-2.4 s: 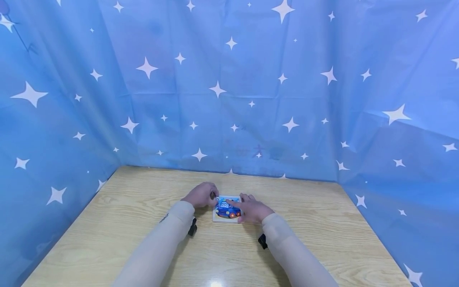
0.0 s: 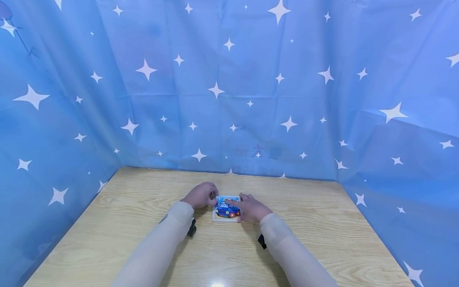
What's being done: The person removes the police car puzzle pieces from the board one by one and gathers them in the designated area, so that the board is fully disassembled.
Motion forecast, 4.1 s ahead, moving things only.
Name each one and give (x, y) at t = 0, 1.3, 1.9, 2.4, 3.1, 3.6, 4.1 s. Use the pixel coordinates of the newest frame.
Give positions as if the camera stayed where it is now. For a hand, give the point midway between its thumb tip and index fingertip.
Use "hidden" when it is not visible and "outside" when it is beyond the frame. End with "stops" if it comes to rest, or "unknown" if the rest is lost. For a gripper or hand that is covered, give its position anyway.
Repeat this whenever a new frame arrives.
light blue corner puzzle piece: (219, 199) (216, 197) (210, 198) (204, 198) (188, 195) (176, 195) (171, 195)
left hand: (223, 200) (220, 199) (214, 198) (208, 198) (191, 196) (180, 197) (174, 195)

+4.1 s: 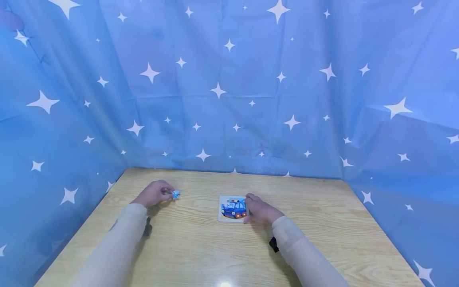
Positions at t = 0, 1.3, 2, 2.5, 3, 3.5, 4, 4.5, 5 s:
light blue corner puzzle piece: (176, 195) (168, 199) stops
left hand: (178, 195) (171, 199) (169, 195) (176, 190) (191, 192) (207, 195) (223, 202) (229, 207) (229, 209)

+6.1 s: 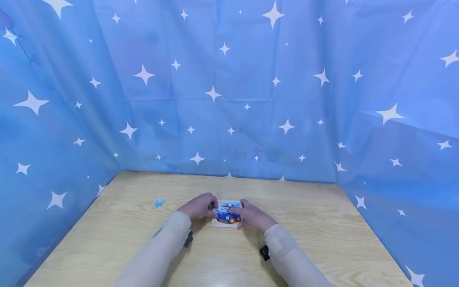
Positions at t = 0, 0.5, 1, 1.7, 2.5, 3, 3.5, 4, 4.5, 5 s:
dark blue and white puzzle piece: (221, 211) (221, 211) (219, 209) (214, 206) (192, 207) (181, 208) (168, 210) (156, 214) (153, 218) (153, 217)
left hand: (222, 214) (221, 213) (221, 211) (214, 207) (191, 208) (180, 210) (168, 213) (158, 216) (155, 217) (155, 219)

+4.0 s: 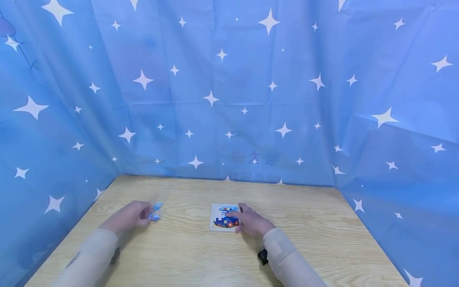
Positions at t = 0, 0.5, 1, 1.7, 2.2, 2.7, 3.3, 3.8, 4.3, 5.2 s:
left hand: (156, 220) (152, 221) (153, 223) (152, 222) (165, 214) (192, 217) (215, 220) (221, 222) (220, 225) (219, 225)

